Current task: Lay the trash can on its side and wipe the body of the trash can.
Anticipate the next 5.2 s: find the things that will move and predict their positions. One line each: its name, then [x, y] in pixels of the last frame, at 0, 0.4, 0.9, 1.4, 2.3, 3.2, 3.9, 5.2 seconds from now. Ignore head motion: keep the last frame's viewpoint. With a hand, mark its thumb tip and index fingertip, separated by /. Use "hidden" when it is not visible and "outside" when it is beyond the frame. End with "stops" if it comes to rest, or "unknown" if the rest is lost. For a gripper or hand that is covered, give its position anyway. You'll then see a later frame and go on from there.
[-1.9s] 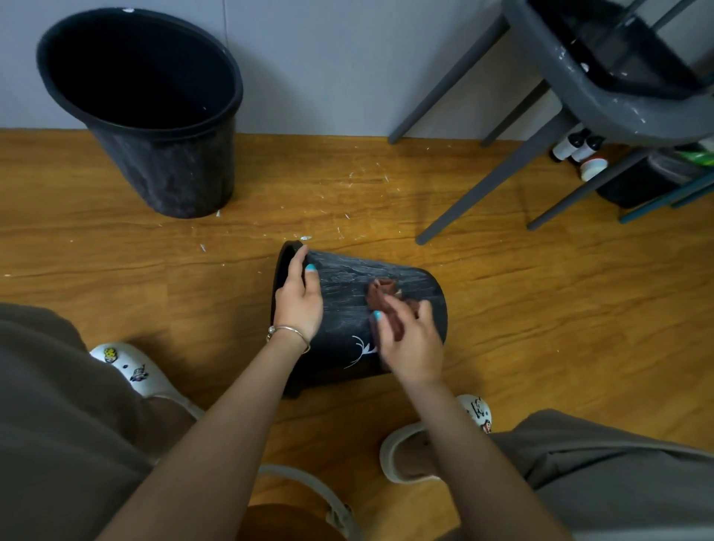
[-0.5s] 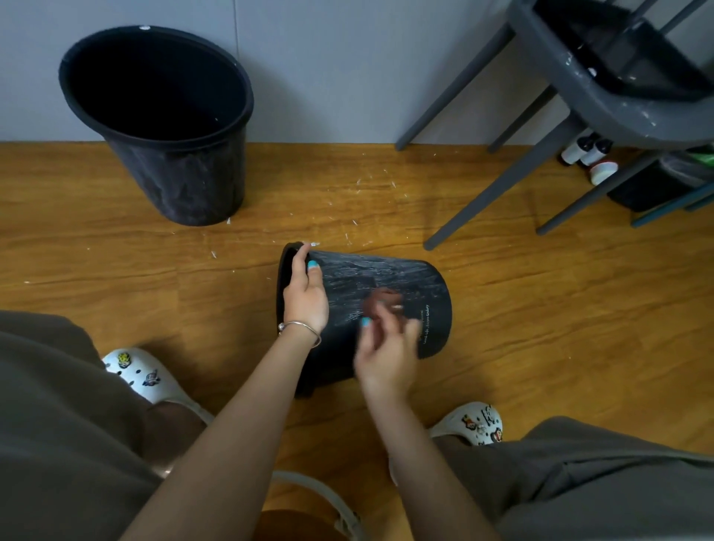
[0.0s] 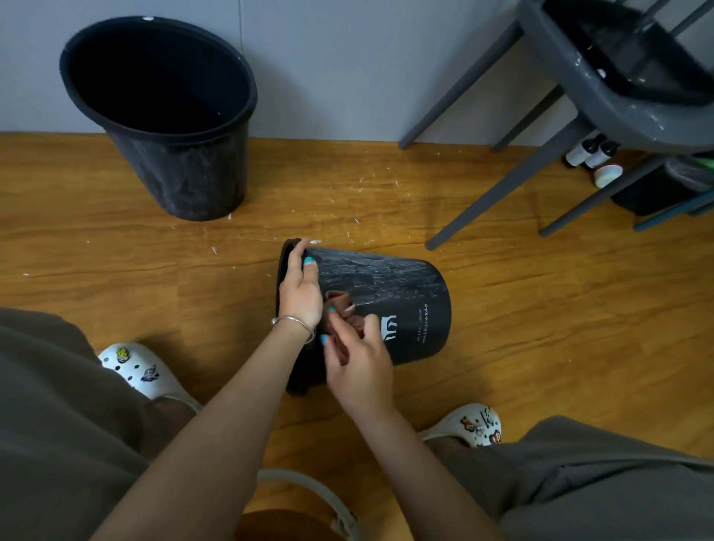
reddish-brown cloth: [340, 309] [339, 304] [367, 306] [338, 302] [321, 262] [328, 301] [336, 303] [375, 282]
left hand: [309, 262]/[309, 239] [310, 255]/[303, 231] [311, 257]/[301, 233] [313, 260]/[294, 238] [307, 268]/[291, 248] [311, 263]/[297, 242] [313, 275]/[304, 251] [310, 257]/[307, 233]
right hand: [326, 338]/[331, 311] [320, 327]/[324, 298] [365, 327]/[364, 309] [325, 323]/[327, 305] [318, 267]/[309, 258] [332, 321]/[317, 311] [332, 329]/[323, 309] [357, 292]/[364, 281]

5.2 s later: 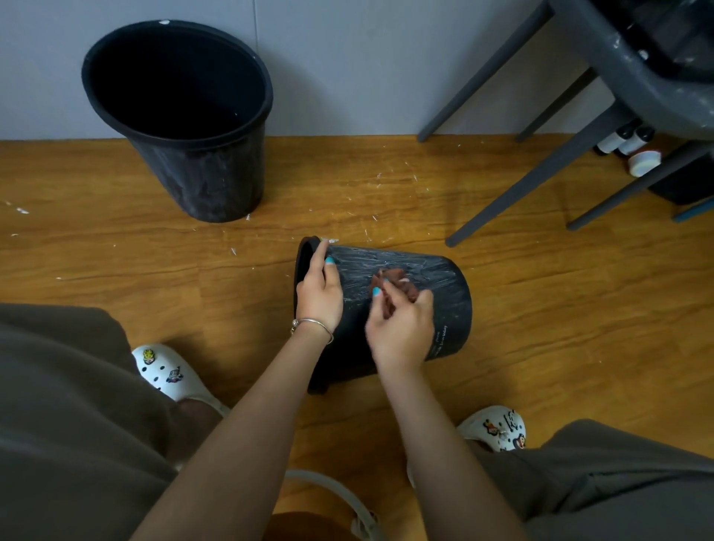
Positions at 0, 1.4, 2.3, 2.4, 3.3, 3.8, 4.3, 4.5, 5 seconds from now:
black trash can with white deer logo: [377, 310] [380, 306] [381, 311] [382, 310] [384, 314] [384, 317] [388, 320] [387, 321] [385, 316]
reddish-brown cloth: [394, 286] [433, 292] [457, 291] [425, 295] [452, 299] [475, 316] [500, 304] [462, 321] [481, 306]
left hand: [327, 262]/[324, 236] [332, 251]/[327, 225] [333, 258]/[329, 232] [331, 260]/[326, 232] [334, 263]/[328, 234] [336, 270]/[332, 238] [337, 277]/[325, 243] [339, 276]/[330, 243] [336, 269]/[323, 239]
right hand: [376, 296]/[383, 284] [428, 306]/[428, 291] [448, 301]/[453, 287] [417, 312]/[420, 295] [445, 313]/[445, 300] [468, 321]/[469, 311] [487, 311]/[490, 297] [453, 335]/[454, 315] [477, 316]/[478, 295]

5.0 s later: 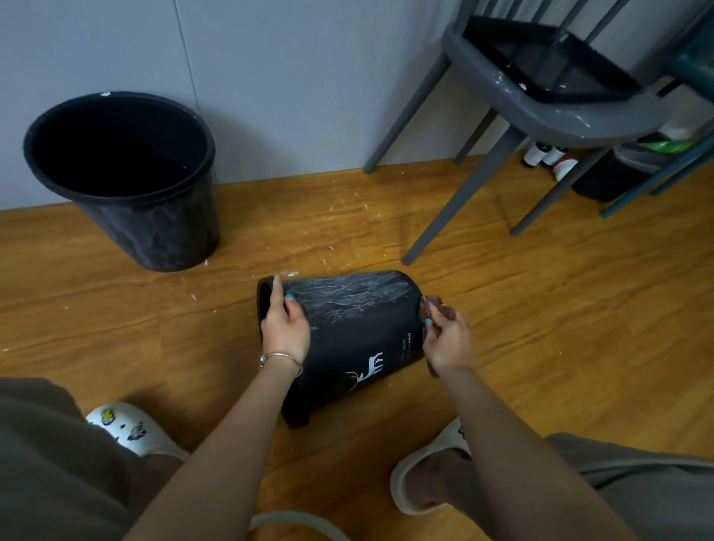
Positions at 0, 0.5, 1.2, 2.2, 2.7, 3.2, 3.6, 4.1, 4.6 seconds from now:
reddish-brown cloth: [434, 315] [426, 297] [438, 327] [420, 307] [397, 314] [419, 313] [415, 315] [360, 331] [328, 343]
left hand: [288, 298]/[274, 272] [285, 288]/[268, 267] [287, 293]/[272, 269] [284, 300]/[275, 277] [272, 290]/[260, 276] [276, 290]/[264, 274] [276, 289]/[267, 274] [283, 294]/[275, 279] [284, 289]/[277, 273]
right hand: [432, 324]/[430, 305] [424, 298]/[425, 284] [434, 329]/[434, 312] [420, 311]/[428, 297] [392, 321]/[399, 311] [420, 317]/[424, 312] [414, 319]/[420, 311] [355, 338]/[359, 328] [329, 354]/[331, 339]

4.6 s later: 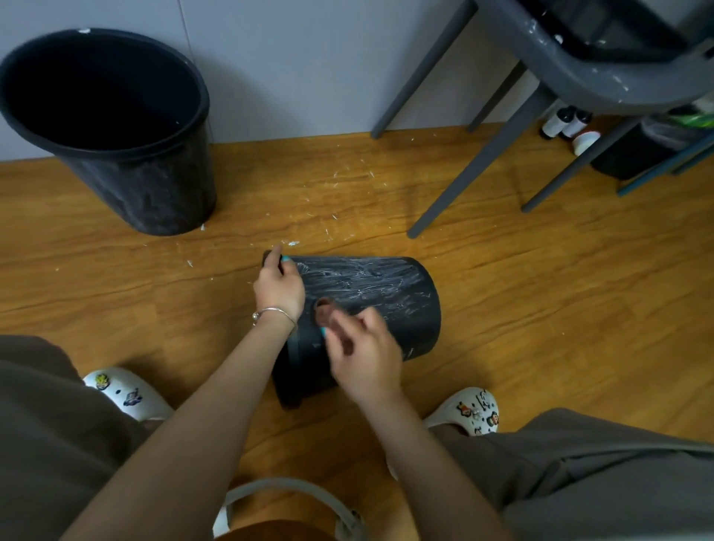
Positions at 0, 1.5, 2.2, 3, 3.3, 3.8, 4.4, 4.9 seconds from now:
black trash can with white deer logo: [350, 320] [345, 306] [346, 312] [346, 313] [346, 316] [348, 314] stops
reddish-brown cloth: [329, 317] [317, 302] [308, 270] [313, 296] [316, 307] [322, 313] [369, 309] [387, 314]
left hand: [283, 258]/[277, 241] [288, 278]/[275, 247] [294, 282]/[281, 253] [290, 285]/[278, 253] [290, 289]/[278, 256] [290, 282]/[280, 252] [296, 279]/[282, 250] [341, 287]/[284, 250]
right hand: [330, 329]/[332, 313] [312, 313]/[315, 299] [307, 271]/[309, 268] [310, 300]/[310, 293] [311, 302]/[315, 298] [318, 323]/[321, 315] [365, 315]/[368, 308] [383, 315]/[387, 309]

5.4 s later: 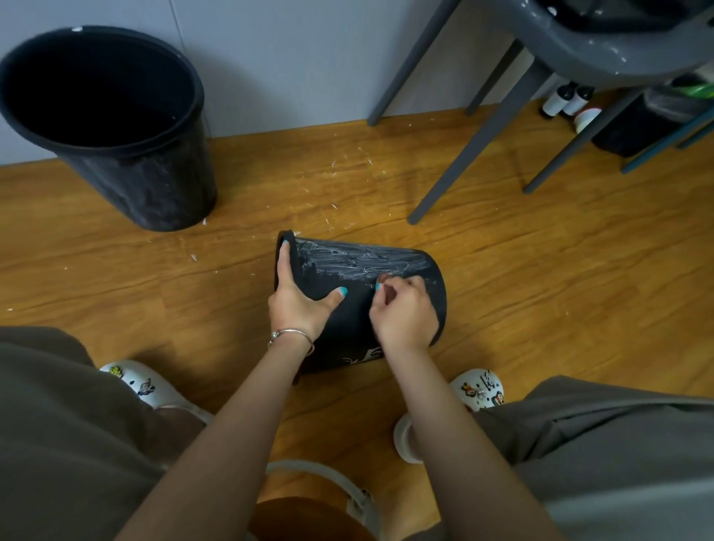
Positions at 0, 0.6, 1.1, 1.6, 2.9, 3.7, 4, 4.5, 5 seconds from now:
black trash can with white deer logo: [356, 301] [354, 303] [355, 302] [355, 305] [354, 306] [352, 312] [348, 311] [349, 312] [342, 307]
reddish-brown cloth: [386, 287] [407, 292] [415, 290] [396, 296] [428, 308] [439, 286] [425, 281] [398, 285] [389, 281]
left hand: [344, 288]/[284, 242] [343, 292]/[285, 246] [342, 291]/[283, 243] [339, 296]/[283, 245] [322, 290]/[266, 248] [318, 254]/[285, 236] [293, 258]/[289, 237] [290, 254]/[288, 236] [282, 255]/[276, 238]
right hand: [382, 286]/[385, 283] [403, 298]/[403, 291] [411, 292]/[414, 290] [392, 302]/[393, 295] [424, 295]/[429, 290] [431, 284]/[447, 274] [415, 280]/[430, 276] [392, 294]/[401, 279] [388, 287]/[395, 278]

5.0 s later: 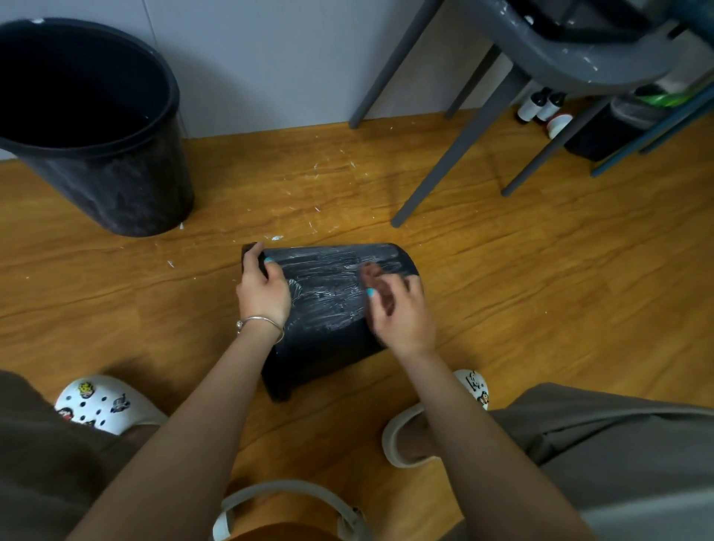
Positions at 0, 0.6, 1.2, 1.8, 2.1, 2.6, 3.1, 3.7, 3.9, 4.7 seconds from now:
black trash can with white deer logo: [329, 312] [334, 310] [336, 311] [334, 298] [330, 298] [326, 293] [326, 295] [325, 293] [326, 292] [329, 302]
reddish-brown cloth: [376, 286] [333, 285] [343, 300] [297, 295] [298, 306] [301, 302] [303, 309] [302, 297] [296, 279] [296, 287]
left hand: [266, 261]/[259, 243] [266, 258]/[264, 239] [274, 257]/[272, 237] [273, 283]/[268, 256] [272, 283]/[265, 254] [270, 280]/[262, 253] [272, 281]/[262, 255] [274, 284]/[264, 257] [275, 281]/[264, 256] [274, 289]/[264, 265]
right hand: [375, 291]/[382, 281] [323, 296]/[337, 287] [334, 315]/[345, 298] [289, 308]/[294, 285] [297, 322]/[294, 304] [290, 317]/[299, 297] [294, 318]/[305, 303] [292, 305]/[294, 286] [291, 280]/[290, 267] [283, 270]/[279, 261]

